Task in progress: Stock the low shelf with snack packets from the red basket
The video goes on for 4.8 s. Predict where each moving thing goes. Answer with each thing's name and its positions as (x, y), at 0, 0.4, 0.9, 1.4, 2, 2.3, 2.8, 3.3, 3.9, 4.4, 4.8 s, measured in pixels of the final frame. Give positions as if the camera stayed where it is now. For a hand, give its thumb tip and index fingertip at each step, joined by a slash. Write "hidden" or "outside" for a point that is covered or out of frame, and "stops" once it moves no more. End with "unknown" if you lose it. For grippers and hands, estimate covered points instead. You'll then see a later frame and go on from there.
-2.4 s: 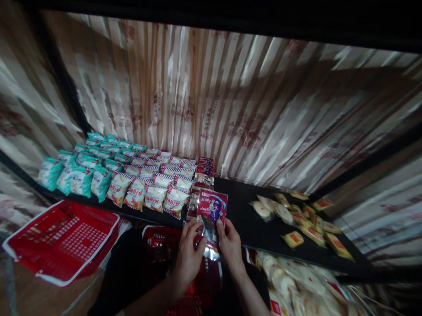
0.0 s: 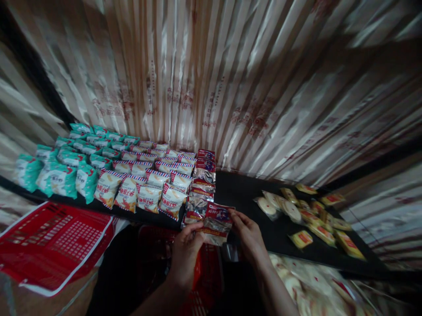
red and silver snack packet: (216, 225) (214, 223) (207, 223) (203, 219) (200, 217) (201, 215) (200, 218) (201, 216) stops
left hand: (206, 232)/(204, 223) (205, 233)/(202, 224) (198, 236)/(198, 229) (193, 233)/(194, 225) (189, 231)/(194, 223) (190, 228)/(195, 220) (191, 227)/(196, 220) (189, 224)/(195, 218) (190, 222)/(195, 216) (189, 219)/(195, 214) (191, 224)/(200, 216)
right hand: (231, 212)/(228, 212) (227, 210)/(224, 208) (216, 206)/(217, 204) (212, 207)/(214, 207) (212, 208)/(213, 206) (213, 206)/(214, 203) (201, 198)/(197, 193) (203, 197)/(200, 195) (203, 196)/(201, 198) (205, 197)/(202, 197) (204, 186)/(200, 181)

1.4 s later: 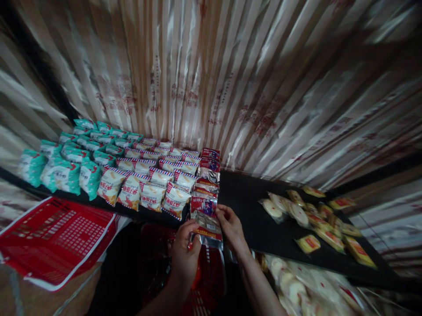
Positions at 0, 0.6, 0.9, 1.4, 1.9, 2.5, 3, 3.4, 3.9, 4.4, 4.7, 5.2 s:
left hand: (197, 235)/(198, 227) (193, 232)/(197, 224) (194, 229)/(198, 221) (194, 228)/(199, 222) (193, 225)/(198, 220) (193, 223)/(199, 217) (192, 220)/(198, 215) (194, 225)/(203, 218) (195, 232)/(205, 221) (202, 234)/(209, 221) (202, 228)/(207, 217) (207, 221)/(206, 205)
right hand: (216, 209)/(218, 208) (216, 209)/(217, 207) (217, 207)/(217, 204) (205, 199)/(200, 193) (207, 197)/(204, 196) (206, 196)/(205, 198) (209, 198)/(206, 198) (208, 187)/(204, 181) (210, 188)/(204, 183) (219, 217)/(216, 210) (208, 194)/(205, 186) (200, 173)/(202, 166)

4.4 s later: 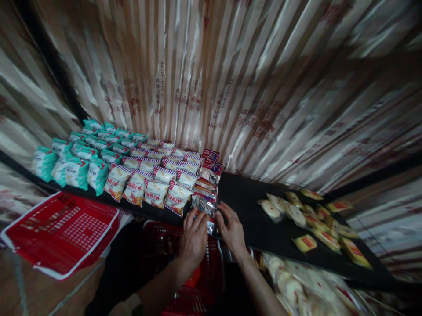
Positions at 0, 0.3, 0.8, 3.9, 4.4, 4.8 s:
red and silver snack packet: hidden hidden hidden hidden (163, 265) (177, 254)
left hand: (202, 229)/(209, 218) (203, 223)/(207, 213) (208, 218)/(206, 203) (168, 250)/(168, 257) (154, 256)/(158, 263) (175, 266)/(173, 267)
right hand: (218, 213)/(216, 207) (209, 192)/(205, 185) (201, 173)/(203, 167) (172, 256)/(164, 255) (173, 268)/(176, 273) (189, 270)/(193, 273)

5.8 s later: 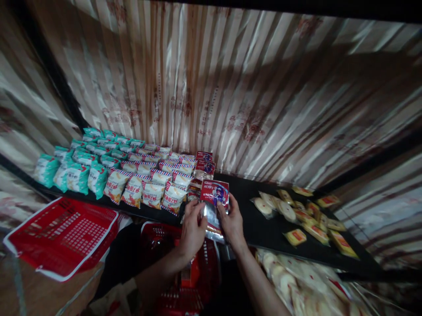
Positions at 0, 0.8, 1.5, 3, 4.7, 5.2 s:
red and silver snack packet: (214, 208) (203, 201) (205, 200) (206, 209) (197, 207) (197, 207)
red and silver snack packet: (204, 169) (204, 169) (204, 170) (207, 180) (202, 178) (202, 178)
left hand: (202, 218)/(205, 206) (197, 212)/(198, 199) (204, 214)/(204, 201) (199, 211)/(199, 197) (167, 264)/(173, 257) unknown
right hand: (219, 203)/(227, 195) (208, 198)/(210, 191) (213, 171)/(216, 174) (218, 171)/(216, 175) (201, 227)/(198, 226) unknown

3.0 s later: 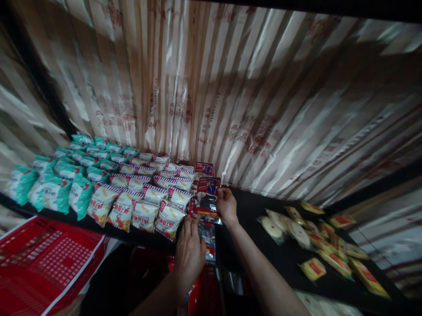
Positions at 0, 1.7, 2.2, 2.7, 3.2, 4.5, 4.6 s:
red and silver snack packet: hidden hidden hidden (160, 280) (165, 306) (187, 304) (187, 295)
left hand: (198, 239)/(199, 219) (157, 309)/(166, 298) unknown
right hand: (220, 188)/(218, 191) (201, 266)/(197, 262) unknown

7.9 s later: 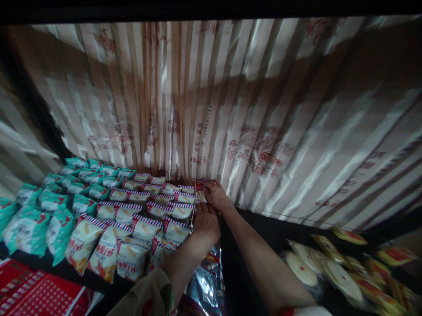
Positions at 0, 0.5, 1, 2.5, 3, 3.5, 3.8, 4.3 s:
right hand: (205, 189)/(202, 184) (201, 190)/(204, 187) (199, 193)/(197, 190) outside unknown

